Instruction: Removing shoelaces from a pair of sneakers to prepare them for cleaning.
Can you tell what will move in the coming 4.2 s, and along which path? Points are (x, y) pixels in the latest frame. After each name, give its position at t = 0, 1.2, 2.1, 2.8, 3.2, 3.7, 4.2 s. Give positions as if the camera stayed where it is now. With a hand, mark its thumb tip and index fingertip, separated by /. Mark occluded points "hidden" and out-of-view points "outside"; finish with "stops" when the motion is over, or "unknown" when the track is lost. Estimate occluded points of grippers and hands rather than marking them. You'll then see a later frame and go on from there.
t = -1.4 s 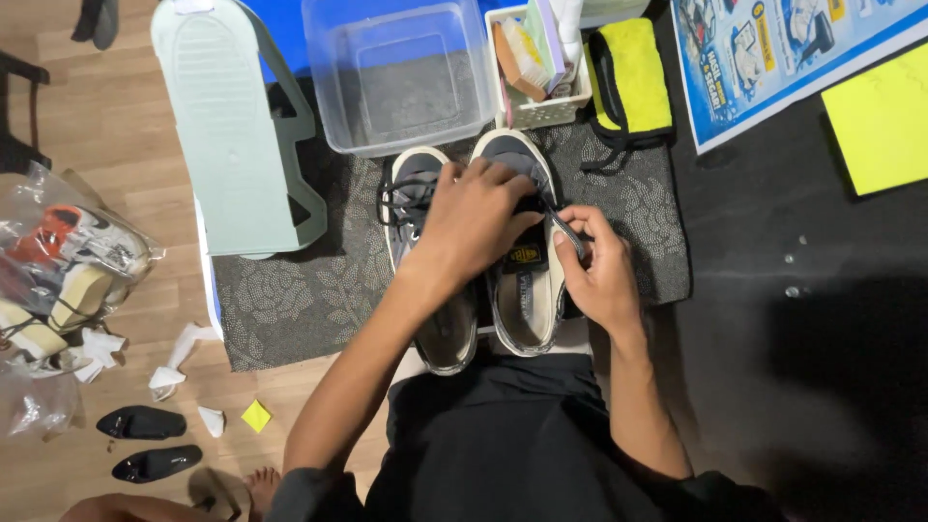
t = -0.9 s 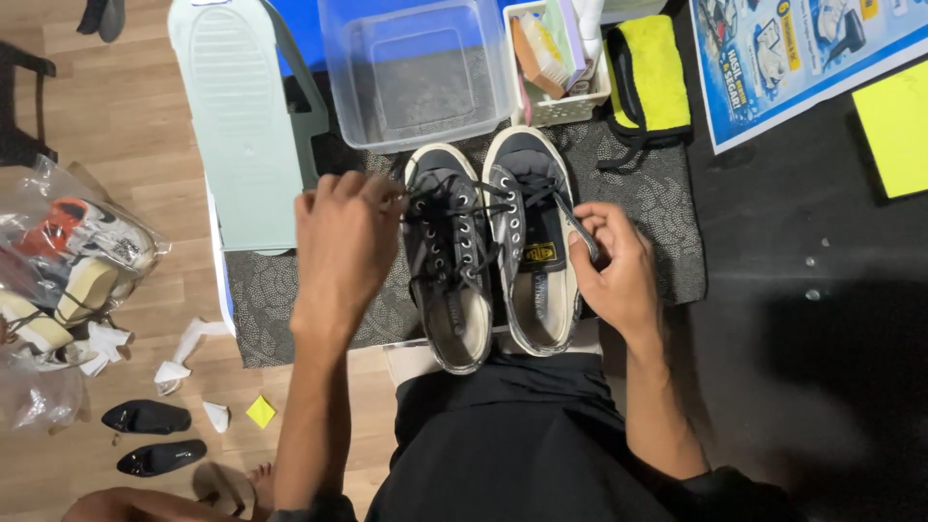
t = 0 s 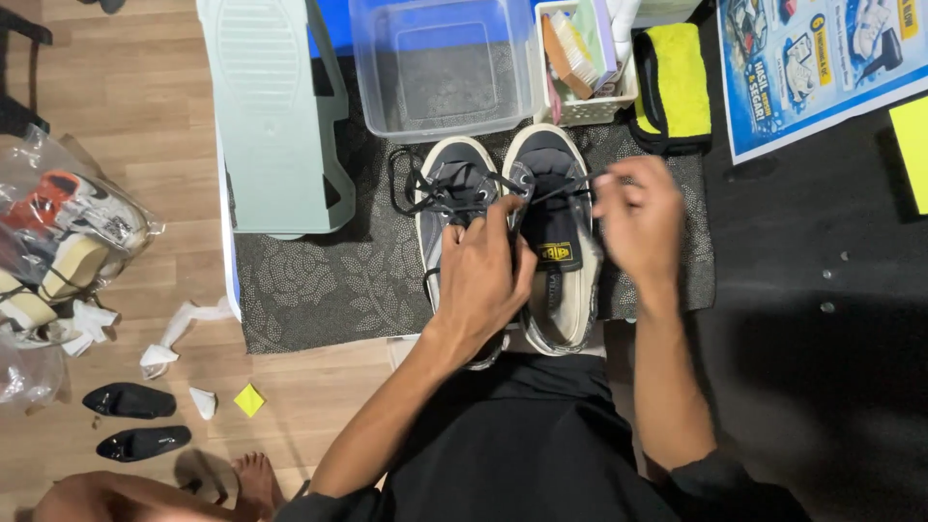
black shoelace: (529, 191) (600, 212) (563, 179) (490, 106) (416, 152) (449, 227) (468, 193)
left hand: (521, 243)/(522, 203) (552, 220)/(545, 200) (578, 175)/(567, 191) (395, 60)/(430, 31) (203, 104)/(230, 13) (264, 437)/(361, 360) (477, 261)/(450, 207)
right hand: (606, 181)/(601, 179) (710, 231)/(699, 252) (600, 238)/(599, 219) (601, 239)/(601, 220) (599, 239)/(601, 221) (546, 214)/(554, 181) (550, 195)/(556, 203)

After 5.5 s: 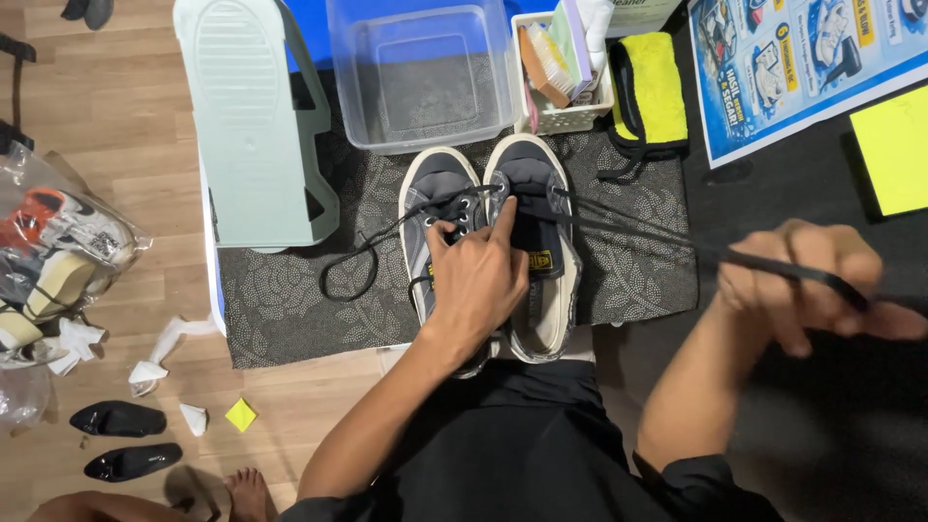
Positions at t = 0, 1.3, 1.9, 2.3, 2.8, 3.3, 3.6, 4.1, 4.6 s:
black shoelace: (609, 220) (419, 199) (431, 233) (368, 251) (347, 225) (381, 285) (448, 403) (755, 244) (583, 234)
black shoelace: (447, 218) (447, 218) (447, 218) (447, 218) (447, 218) (447, 218) (447, 218) (447, 218) (430, 244)
left hand: (515, 250)/(506, 197) (295, 192)/(314, 202) (376, 233)/(386, 225) (470, 195)/(481, 190) (278, 253)/(284, 240) (529, 399)/(546, 383) (398, 265)/(409, 253) (465, 313)/(454, 244) (417, 294)/(436, 255)
right hand: (913, 329)/(854, 305) (572, 244)/(564, 212) (573, 243)/(565, 216) (573, 245)/(564, 218) (572, 246)/(564, 218) (471, 418)/(449, 283) (522, 314)/(490, 336) (783, 207)/(749, 207) (615, 233)/(632, 199)

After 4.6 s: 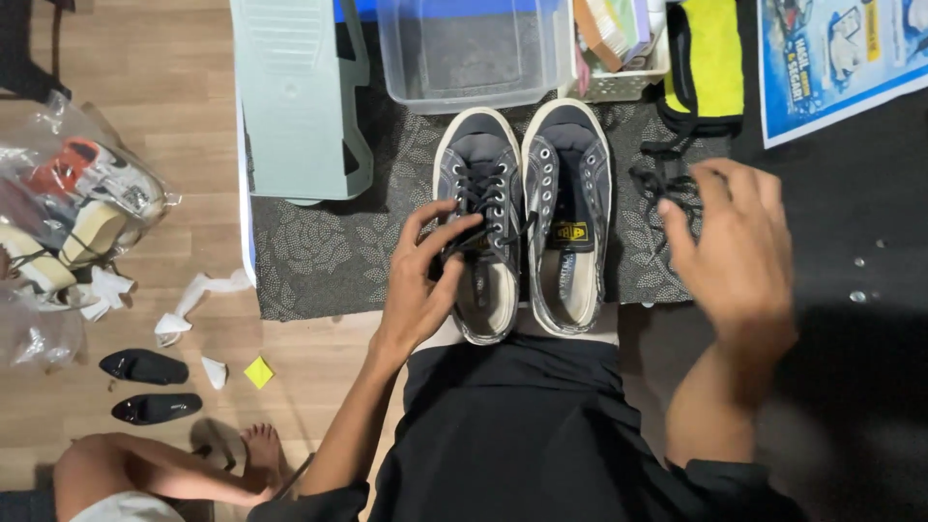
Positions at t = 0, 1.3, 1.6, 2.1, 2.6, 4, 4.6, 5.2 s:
black shoelace: (661, 181) (636, 211) (654, 198) stops
black shoelace: (478, 200) (489, 192) (483, 189) (488, 209) (478, 216) (488, 211) (480, 221) (521, 219)
left hand: (452, 256)/(474, 218) (494, 226)/(502, 237) (501, 236)/(508, 241) (438, 231)/(450, 250) (429, 254)/(446, 265) (464, 266)/(460, 238) (447, 265)/(453, 232) (486, 254)/(487, 212)
right hand: (661, 208)/(681, 174) (643, 220)/(638, 213) (633, 216)/(633, 186) (532, 250)/(521, 217) (526, 246)/(513, 216) (537, 218)/(546, 229) (536, 231)/(531, 226) (716, 177)/(720, 140)

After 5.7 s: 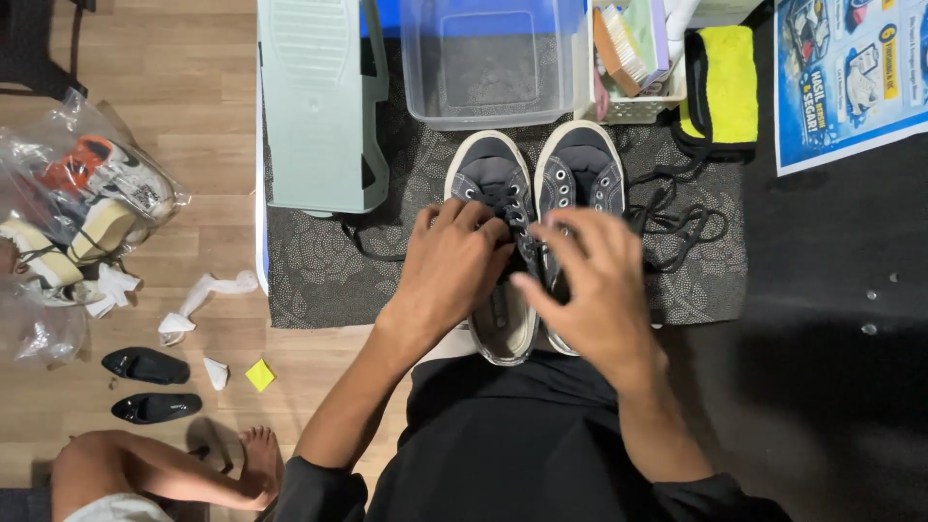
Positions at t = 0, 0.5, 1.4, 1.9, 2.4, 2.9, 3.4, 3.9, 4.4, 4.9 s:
black shoelace: (506, 206) (503, 214) (481, 214) (469, 203) (457, 229) (433, 253) (493, 219) (500, 219) (508, 222) (534, 236)
left hand: (505, 250)/(501, 236) (487, 242)/(491, 241) (450, 165)/(477, 189) (383, 175)/(432, 177) (209, 165)/(236, 168) (255, 438)/(391, 285) (481, 263)/(481, 214) (461, 262)/(467, 236) (462, 262)/(470, 242) (490, 261)/(490, 226)
right hand: (527, 271)/(540, 225) (527, 256)/(524, 239) (528, 258)/(535, 260) (536, 258)/(547, 263) (542, 261)/(552, 264) (498, 248)/(500, 239) (519, 247)/(521, 245) (624, 256)/(559, 209) (688, 269)/(597, 199) (648, 278)/(635, 239)

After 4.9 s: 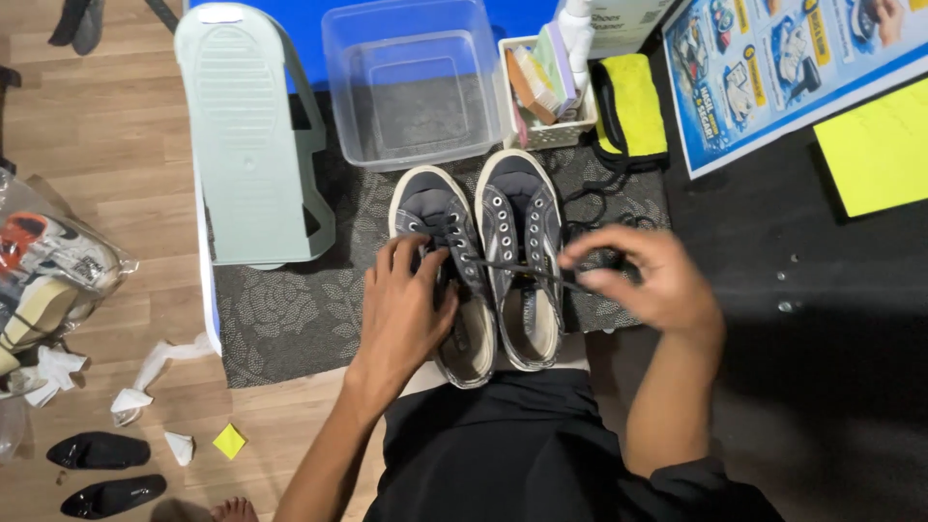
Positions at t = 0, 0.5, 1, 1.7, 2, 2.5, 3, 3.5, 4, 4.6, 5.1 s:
black shoelace: (486, 261) (469, 250) (437, 244) (450, 236) (423, 234) (436, 240) (417, 249) (385, 278) (381, 282) (442, 257) (446, 245)
left hand: (449, 289)/(445, 256) (449, 260)/(442, 254) (397, 246)/(395, 225) (445, 258)/(437, 235) (362, 219)/(378, 224) (367, 237)/(387, 238) (331, 241)/(369, 238) (153, 371)/(276, 393) (401, 434)/(439, 385) (421, 285)/(416, 259) (417, 291)/(407, 262)
right hand: (594, 287)/(577, 253) (482, 298)/(505, 238) (479, 277)/(486, 272) (486, 268)/(496, 273) (489, 269)/(498, 274) (491, 270)/(501, 276) (494, 269)/(507, 275) (484, 273)/(491, 265) (454, 269)/(454, 263) (466, 286)/(459, 278) (585, 272)/(523, 224)

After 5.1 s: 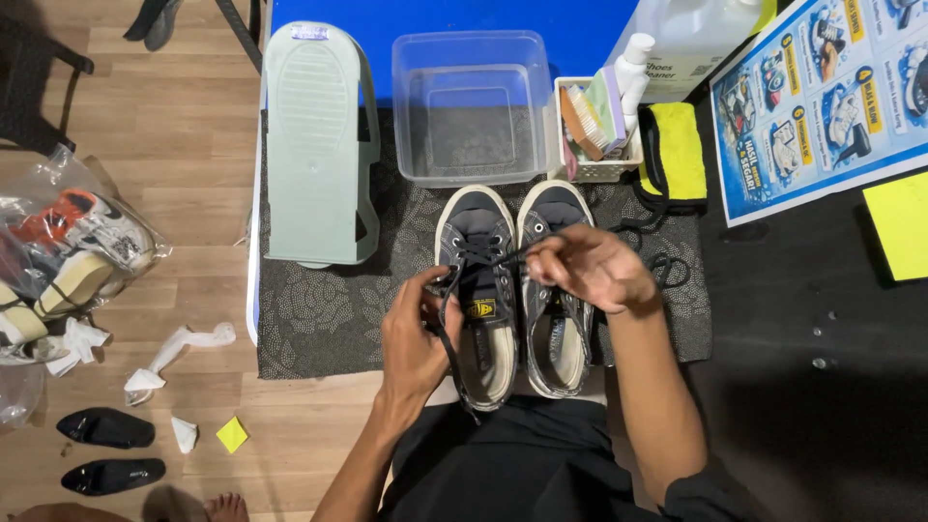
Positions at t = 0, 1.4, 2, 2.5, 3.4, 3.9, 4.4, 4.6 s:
black shoelace: (486, 261) (471, 262) (498, 252) (488, 248) (453, 255) (429, 280) (411, 279) (434, 276)
left hand: (452, 302)/(445, 273) (280, 361)/(265, 320) (484, 267)/(482, 257) (461, 244)/(467, 245) (337, 301)/(380, 235) (99, 400)/(131, 362) (76, 463)/(68, 460) (260, 423)/(255, 380)
right hand: (620, 301)/(562, 249) (697, 256)/(627, 315) (497, 298)/(501, 259) (512, 278)/(507, 258) (526, 270)/(511, 257) (532, 273)/(522, 251) (519, 274)/(509, 259) (495, 282)/(491, 251)

